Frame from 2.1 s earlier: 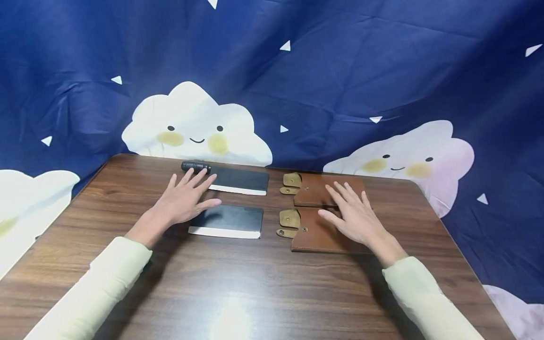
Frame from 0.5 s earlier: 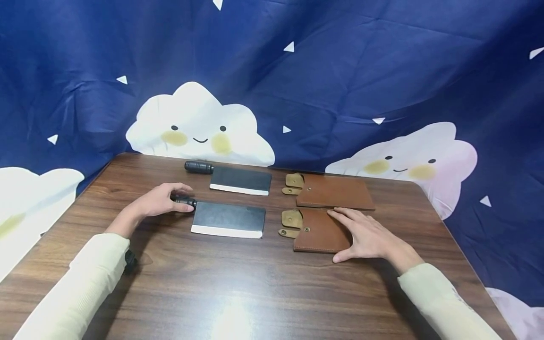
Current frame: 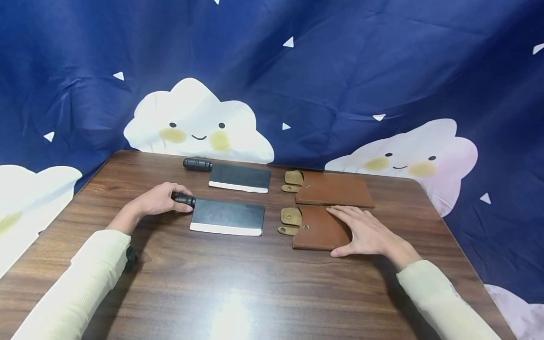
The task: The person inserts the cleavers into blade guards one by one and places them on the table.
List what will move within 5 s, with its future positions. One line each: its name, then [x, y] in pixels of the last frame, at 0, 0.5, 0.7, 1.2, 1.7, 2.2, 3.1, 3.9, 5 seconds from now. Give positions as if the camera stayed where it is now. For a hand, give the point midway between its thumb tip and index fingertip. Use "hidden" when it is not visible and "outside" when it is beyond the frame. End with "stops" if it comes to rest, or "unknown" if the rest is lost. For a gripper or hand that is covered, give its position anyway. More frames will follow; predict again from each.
cleaver with black handle: [218, 215] [218, 215] [218, 215] [217, 212] [219, 211] [225, 204] [232, 201] [236, 202] [239, 201]
brown leather blade guard: [326, 229] [326, 229] [326, 227] [327, 225] [326, 220] [325, 221] [318, 217] [311, 215] [301, 213]
left hand: [199, 204] [199, 204] [199, 203] [197, 198] [198, 194] [201, 188] [207, 187] [216, 187] [226, 187]
right hand: [335, 230] [336, 229] [336, 228] [337, 225] [335, 221] [333, 222] [325, 218] [317, 216] [307, 214]

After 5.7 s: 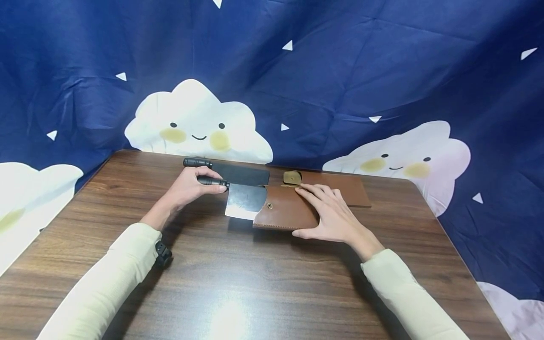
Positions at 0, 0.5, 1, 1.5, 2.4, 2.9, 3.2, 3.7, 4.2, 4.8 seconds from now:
cleaver with black handle: [241, 198] [243, 197] [245, 196] [246, 195] [248, 194] [249, 193] [251, 191] [251, 190] [251, 193] [251, 201]
brown leather blade guard: [295, 209] [291, 208] [290, 207] [288, 206] [288, 205] [287, 204] [288, 203] [287, 204] [287, 206] [286, 216]
left hand: [230, 184] [236, 184] [239, 183] [241, 183] [245, 183] [246, 183] [247, 182] [247, 182] [247, 185] [249, 194]
right hand: [301, 210] [297, 209] [296, 208] [293, 207] [292, 207] [291, 207] [291, 207] [290, 207] [290, 209] [289, 217]

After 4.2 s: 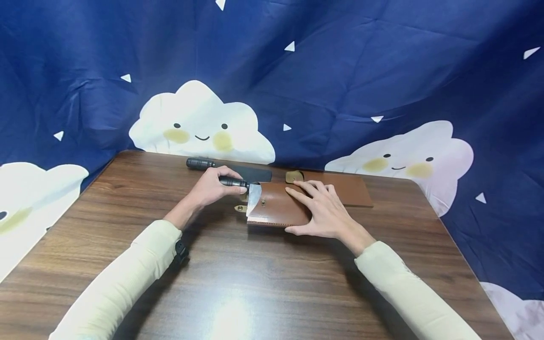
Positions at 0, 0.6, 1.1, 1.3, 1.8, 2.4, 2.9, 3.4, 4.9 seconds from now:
cleaver with black handle: [253, 193] [254, 201] [254, 207] stops
brown leather blade guard: [289, 206] [288, 216] [288, 222] [287, 223] stops
brown leather blade guard: [337, 184] [337, 184] [337, 184] [337, 184] [337, 184] [337, 184] [337, 184] [337, 184] [324, 184]
left hand: [250, 185] [252, 194] [252, 202] [251, 203] [252, 206] [252, 206] [246, 193] [235, 168] [218, 163]
right hand: [292, 209] [292, 217] [291, 223] [291, 224] [290, 226] [290, 227] [302, 209] [316, 189] [321, 188]

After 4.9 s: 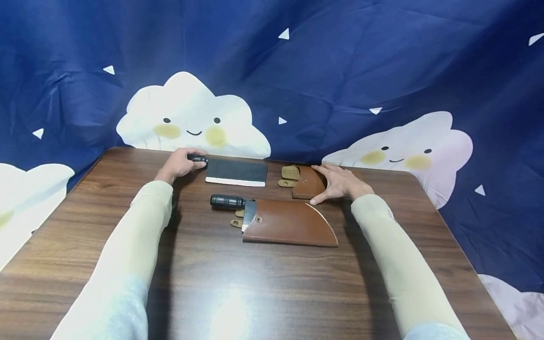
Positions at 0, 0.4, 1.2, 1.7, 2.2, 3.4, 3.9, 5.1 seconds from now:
cleaver with black handle: [229, 169] [228, 168] [229, 171] [229, 170] [231, 164] [236, 165] [239, 169] [242, 171]

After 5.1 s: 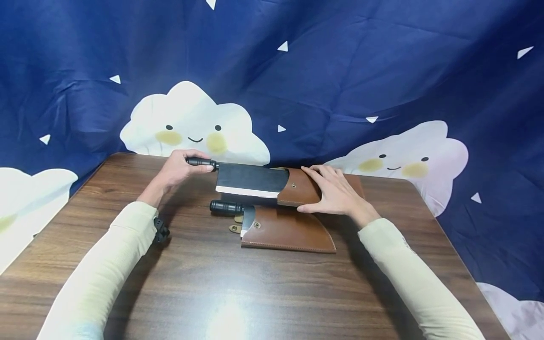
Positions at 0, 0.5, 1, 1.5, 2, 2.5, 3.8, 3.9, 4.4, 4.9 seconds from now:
cleaver with black handle: [241, 178] [243, 179] [243, 179] [244, 179] [245, 178] [245, 179] [249, 176] stops
brown leather blade guard: [314, 189] [311, 190] [306, 189] [304, 188] [304, 187] [302, 188] [291, 188] stops
left hand: [217, 164] [223, 165] [226, 166] [228, 166] [229, 165] [230, 164] [241, 166] [242, 166] [245, 165] [248, 166]
right hand: [307, 188] [302, 188] [296, 189] [295, 188] [295, 187] [292, 186] [281, 187] stops

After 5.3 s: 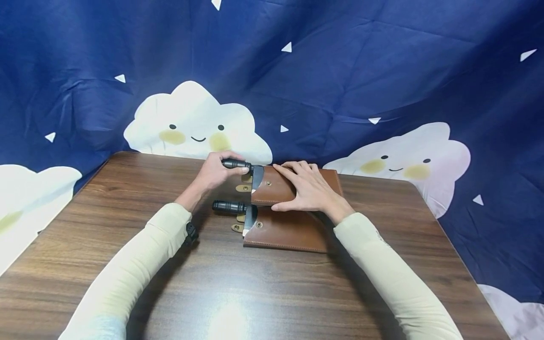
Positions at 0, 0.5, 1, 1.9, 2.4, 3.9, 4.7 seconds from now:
cleaver with black handle: [256, 174] [256, 171] [256, 169] [253, 166] [249, 165] [247, 166] [246, 172]
brown leather blade guard: [292, 186] [289, 187] [289, 186] [285, 183] [283, 183] [280, 184] [277, 187]

